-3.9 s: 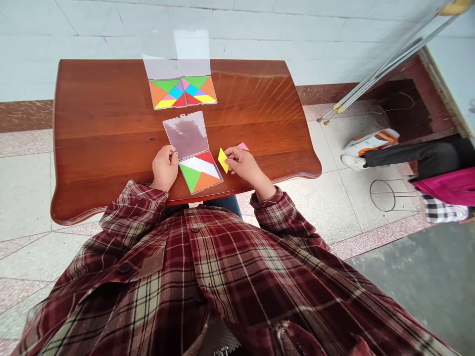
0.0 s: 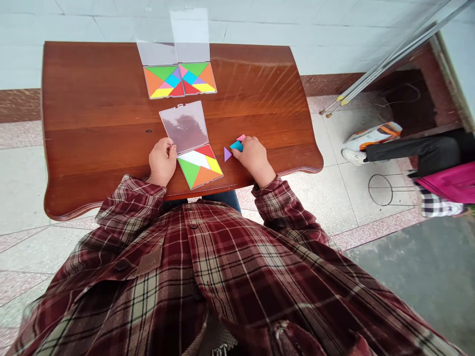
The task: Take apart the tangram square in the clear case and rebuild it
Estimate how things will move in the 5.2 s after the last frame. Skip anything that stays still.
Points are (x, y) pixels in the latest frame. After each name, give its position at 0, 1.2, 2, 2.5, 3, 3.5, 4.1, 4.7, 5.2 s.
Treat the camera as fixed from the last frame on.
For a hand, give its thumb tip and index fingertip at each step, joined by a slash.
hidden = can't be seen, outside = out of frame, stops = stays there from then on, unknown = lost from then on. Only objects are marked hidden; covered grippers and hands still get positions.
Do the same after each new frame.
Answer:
blue square tangram piece: (237, 146) (197, 158) stops
small pink triangle tangram piece: (241, 137) (241, 137) (241, 137) (241, 137) (240, 142) (240, 143) (240, 144) (217, 154) (213, 159)
right hand: (234, 150)/(242, 144) (200, 162)/(201, 155) (205, 160)/(203, 159) (238, 139)/(236, 135) (239, 142)/(242, 142) (239, 146)/(242, 145) (240, 145)/(240, 145) (216, 157)/(219, 157) (213, 162)/(212, 161)

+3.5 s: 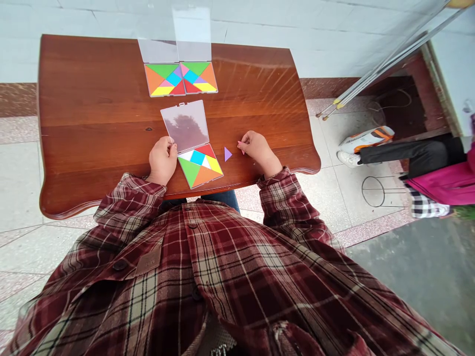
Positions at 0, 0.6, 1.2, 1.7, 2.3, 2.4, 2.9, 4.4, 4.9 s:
small pink triangle tangram piece: (240, 143) (241, 144) (218, 154) (213, 159) hidden hidden hidden (206, 163) (206, 163)
right hand: (239, 146)/(242, 145) (240, 145)/(240, 145) (217, 157)/(219, 156) (213, 161)/(212, 161) (208, 164)/(204, 163) (208, 163)/(205, 162) (207, 163)/(206, 160) (214, 164)/(210, 162) (231, 155)/(231, 152)

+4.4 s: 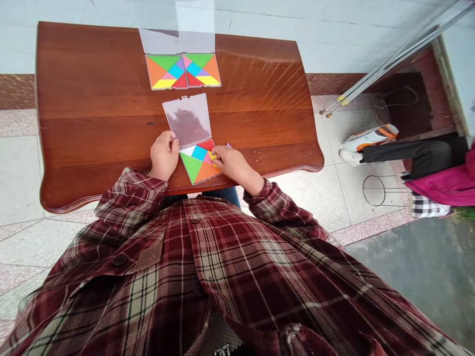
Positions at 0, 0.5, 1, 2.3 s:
right hand: (216, 160)/(211, 158) (233, 151)/(233, 148) stops

